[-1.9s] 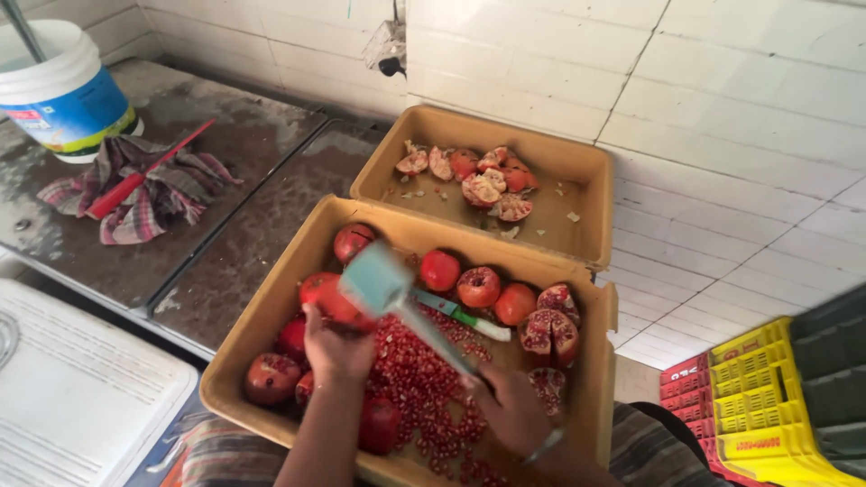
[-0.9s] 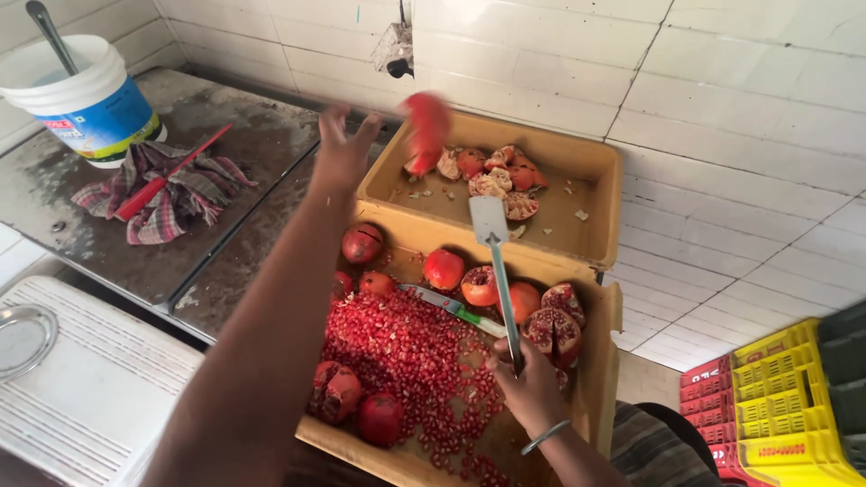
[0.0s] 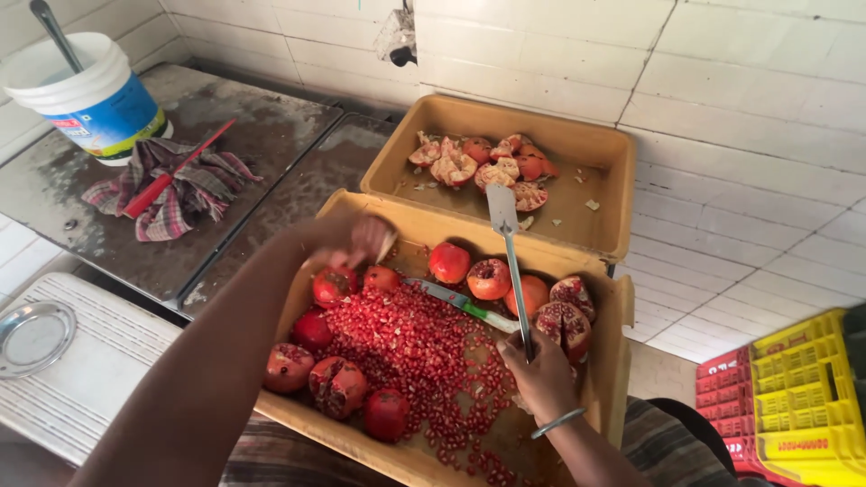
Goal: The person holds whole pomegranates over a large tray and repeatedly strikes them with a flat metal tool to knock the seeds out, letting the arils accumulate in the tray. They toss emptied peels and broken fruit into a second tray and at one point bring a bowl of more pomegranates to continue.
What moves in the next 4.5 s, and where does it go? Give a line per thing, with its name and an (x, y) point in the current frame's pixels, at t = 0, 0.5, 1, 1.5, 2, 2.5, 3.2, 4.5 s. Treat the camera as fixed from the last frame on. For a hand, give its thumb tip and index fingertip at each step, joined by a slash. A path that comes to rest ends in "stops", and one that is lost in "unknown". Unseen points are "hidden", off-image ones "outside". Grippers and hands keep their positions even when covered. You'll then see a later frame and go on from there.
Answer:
flat metal spatula: (511, 257) (514, 259) (481, 257) (554, 262) (462, 278) (427, 295) (460, 280) (455, 307)
orange pomegranate half with dark spot: (382, 280) (386, 274) (390, 268) (374, 287) (448, 346) (443, 352) (456, 345) (360, 297)
left hand: (377, 237)/(378, 237) (389, 284)/(383, 276) (409, 293)/(382, 263) (394, 298)/(366, 280) (448, 364)/(451, 331) (449, 372)/(464, 342) (464, 353)/(459, 313) (328, 290)/(354, 274)
right hand: (499, 345)/(509, 351) (497, 342)/(511, 346) (503, 344)/(495, 350) (527, 350)/(520, 356) (463, 375)/(467, 337) (465, 372)/(469, 334) (478, 355)/(486, 318) (489, 373)/(485, 375)

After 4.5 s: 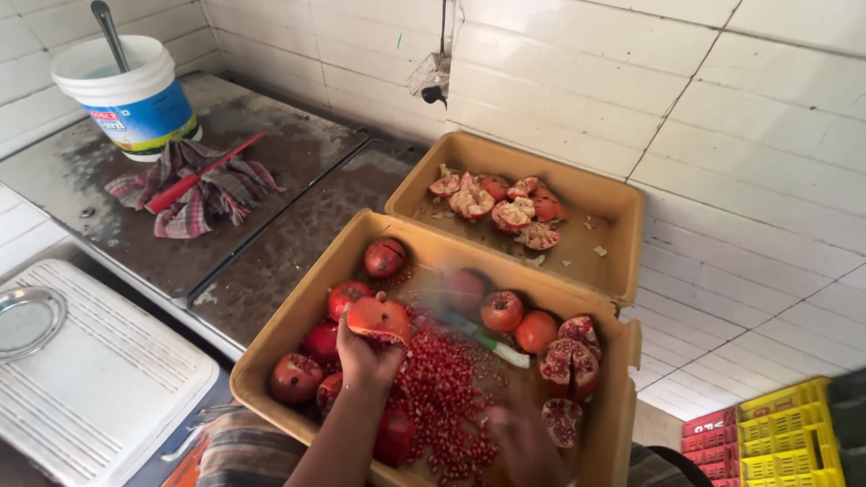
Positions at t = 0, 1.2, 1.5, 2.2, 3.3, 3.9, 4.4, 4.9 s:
flat metal spatula: (467, 338) hidden hidden (422, 355) (530, 321) (482, 334) (428, 361) (515, 356)
orange pomegranate half with dark spot: (379, 319) (383, 322) (378, 322) (366, 331) (377, 329) (380, 325) (362, 336) (377, 327)
right hand: (498, 407)/(491, 410) (500, 415)/(500, 429) (497, 411)/(498, 430) (483, 418)/(489, 423) (486, 421)/(492, 427) (512, 411)/(510, 433) (484, 430)/(491, 425) (499, 429)/(499, 423)

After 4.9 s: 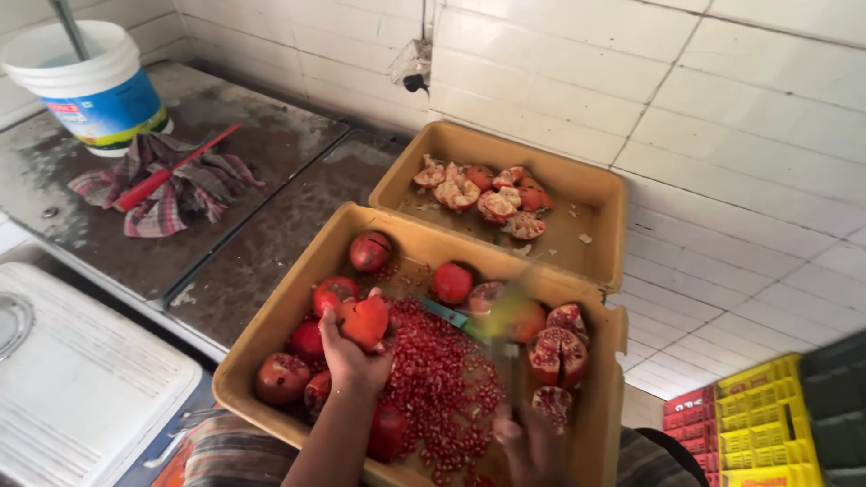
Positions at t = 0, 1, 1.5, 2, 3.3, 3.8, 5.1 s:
flat metal spatula: (503, 345) (424, 359) (501, 323) (424, 344) (455, 333) (531, 300) (528, 306)
orange pomegranate half with dark spot: (363, 322) (349, 312) (364, 320) (365, 329) (374, 342) (507, 166) (530, 178)
left hand: (323, 307)/(351, 294) (315, 315)/(348, 292) (321, 310)/(351, 291) (323, 315)/(368, 301) (357, 328)/(367, 323) (418, 205)/(424, 197) (377, 374)/(375, 370)
right hand: (490, 419)/(489, 412) (484, 424)/(491, 421) (515, 413)/(510, 423) (486, 419)/(495, 419) (507, 414)/(509, 419) (538, 389)/(535, 417) (539, 390)/(535, 418)

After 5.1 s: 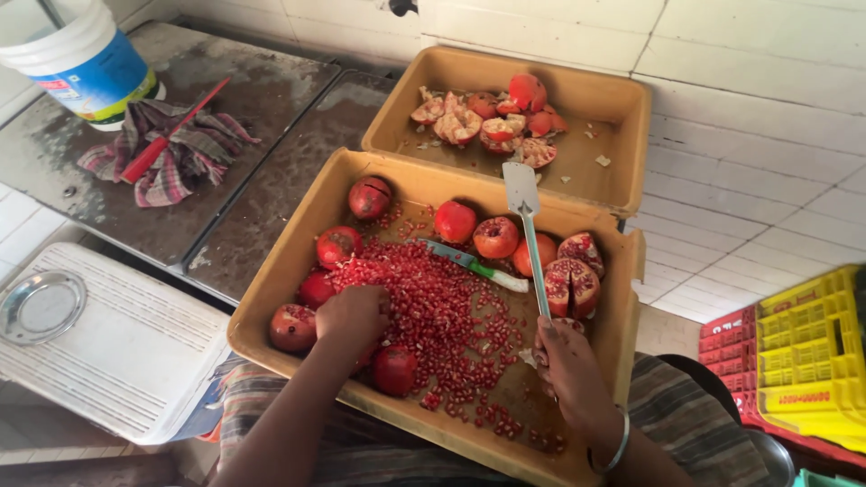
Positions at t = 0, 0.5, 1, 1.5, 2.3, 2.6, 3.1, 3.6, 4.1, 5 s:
flat metal spatula: (530, 237) (527, 244) (528, 237) (524, 243) (507, 250) (496, 250) (665, 241) (449, 236) (468, 227) (473, 223)
large red pomegranate half: (338, 246) (338, 246) (338, 246) (339, 225) (344, 252) (346, 244) (379, 249) (448, 308) (462, 314) (469, 319)
small red pomegranate half: hidden hidden hidden (362, 256) (379, 297) (365, 277) (343, 245) stops
left hand: (382, 317)/(381, 313) (388, 330)/(391, 328) (372, 197)/(363, 197) (328, 268)/(356, 223) (320, 235)/(351, 247) (316, 237)/(350, 232) (351, 250)/(369, 240) (413, 277)/(448, 301) (465, 345)/(471, 296) (462, 318)/(461, 284)
right hand: (545, 322)/(541, 350) (542, 326)/(541, 355) (542, 319)/(543, 348) (541, 322)/(544, 352) (532, 327)/(535, 357) (530, 331)/(532, 360) (568, 345)/(551, 345) (463, 343)/(478, 305) (479, 335)/(475, 295) (480, 344)/(484, 286)

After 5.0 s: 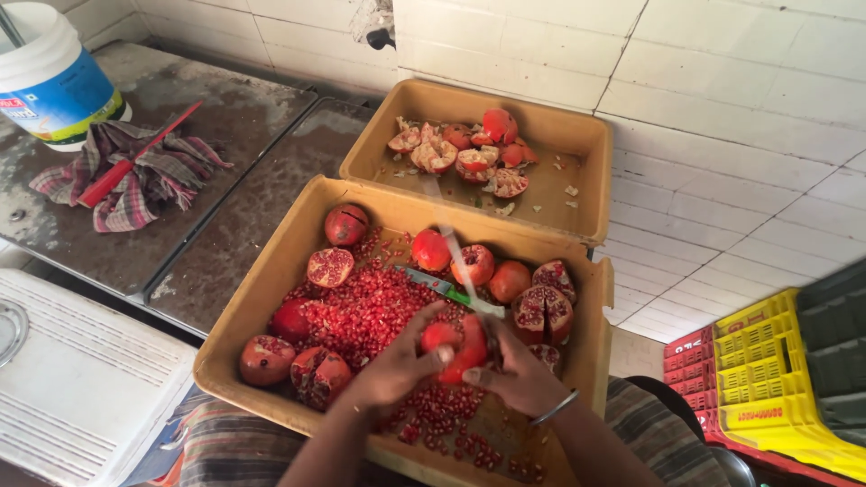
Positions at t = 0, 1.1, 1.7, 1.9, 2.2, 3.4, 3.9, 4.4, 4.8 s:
flat metal spatula: (457, 250) (517, 244) (437, 308) (412, 327) (396, 337) (410, 313) (553, 314) (444, 293) (427, 301)
large red pomegranate half: (453, 346) (464, 325) (371, 316) (367, 321) (376, 300) (348, 298) (361, 292) stops
left hand: (447, 345)/(445, 310) (463, 340)/(433, 294) (314, 310)/(362, 283) (330, 298)/(365, 275) (324, 292)/(356, 275) (307, 293)/(341, 272) (320, 291)/(344, 273) (313, 299)/(342, 274) (301, 301)/(336, 279)
right hand: (465, 371)/(468, 312) (474, 341)/(497, 301) (549, 382)/(527, 388) (481, 385)/(486, 386) (474, 386)/(480, 388) (485, 383)/(494, 391) (523, 375)/(522, 389) (498, 369)/(499, 371) (513, 366)/(513, 373)

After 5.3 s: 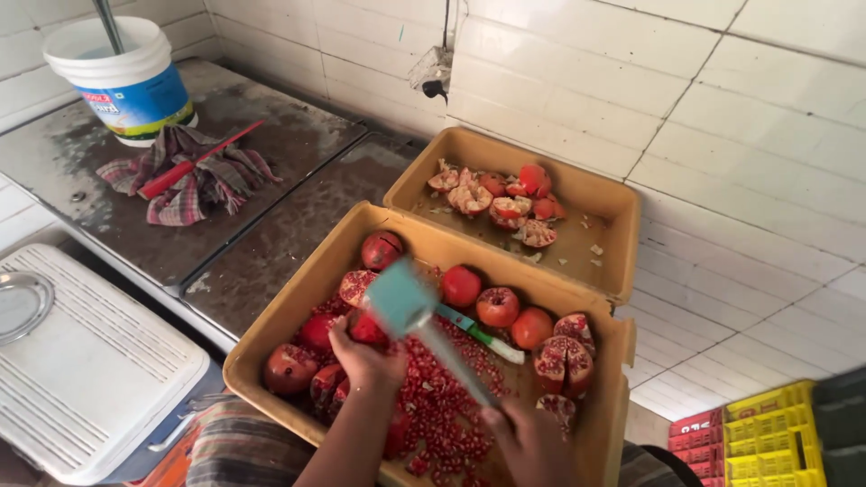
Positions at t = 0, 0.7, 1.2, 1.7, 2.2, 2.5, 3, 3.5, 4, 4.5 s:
flat metal spatula: (433, 335) (532, 303) (431, 349) (463, 332) (494, 315) (486, 317) (434, 349) (586, 337) (454, 332) (473, 331)
large red pomegranate half: (371, 325) (376, 313) (371, 324) (384, 314) (386, 325) (387, 323) (387, 335) (392, 319) (387, 322) (399, 319)
left hand: (340, 315)/(367, 300) (333, 313)/(374, 295) (338, 311)/(371, 296) (343, 304)/(372, 293) (350, 305)/(374, 298) (354, 305)/(373, 295) (362, 301)/(385, 290) (355, 305)/(380, 289) (357, 308)/(382, 293) (364, 313)/(382, 293)
right hand: (495, 409)/(499, 419) (530, 413)/(529, 432) (496, 418)/(500, 421) (511, 419)/(511, 419) (529, 424)/(527, 428) (527, 407)/(521, 406) (505, 410)/(507, 428) (521, 405)/(519, 422) (510, 417)/(514, 421) (511, 415)/(518, 426)

